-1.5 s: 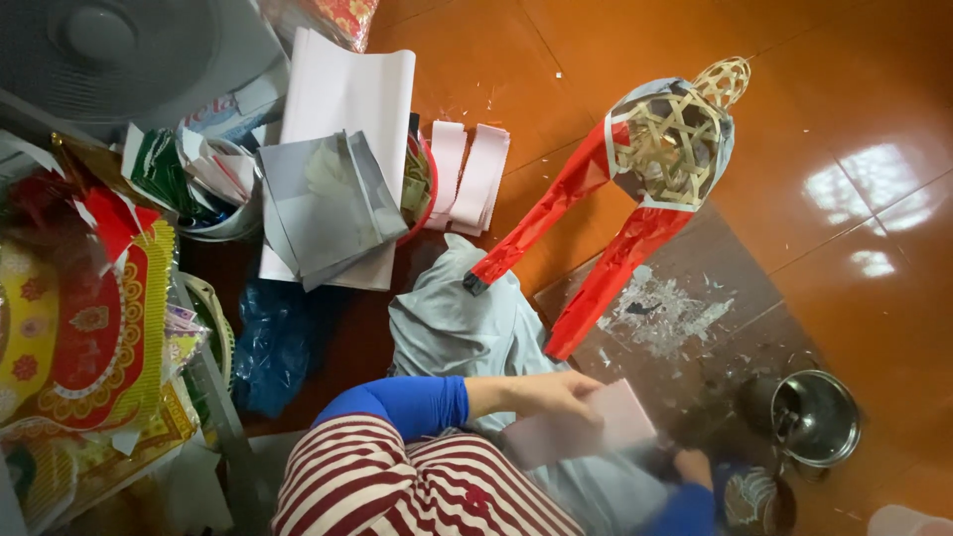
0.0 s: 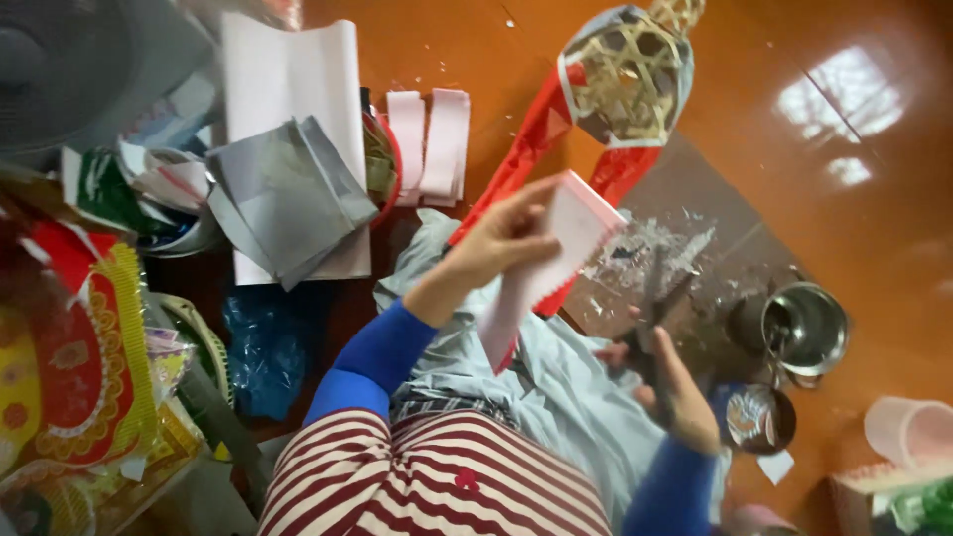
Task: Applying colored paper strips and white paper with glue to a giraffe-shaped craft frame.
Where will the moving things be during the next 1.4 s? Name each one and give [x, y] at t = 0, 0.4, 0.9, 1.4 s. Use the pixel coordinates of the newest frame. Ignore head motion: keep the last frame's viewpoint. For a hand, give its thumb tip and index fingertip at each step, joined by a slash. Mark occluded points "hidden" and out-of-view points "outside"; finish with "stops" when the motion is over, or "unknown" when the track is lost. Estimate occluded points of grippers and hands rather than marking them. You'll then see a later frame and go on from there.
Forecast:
folded pale pink paper with zigzag edge: [554, 253] [551, 225] [546, 225] [541, 231]
black pinking shears: [652, 331] [602, 308] [600, 308] [606, 321]
left hand: [554, 248]/[563, 183] [546, 227]/[545, 156] [546, 220]/[541, 152] [539, 220]/[544, 164]
right hand: [635, 378]/[637, 312] [608, 387]/[579, 295] [598, 379]/[579, 300] [643, 392]/[575, 315]

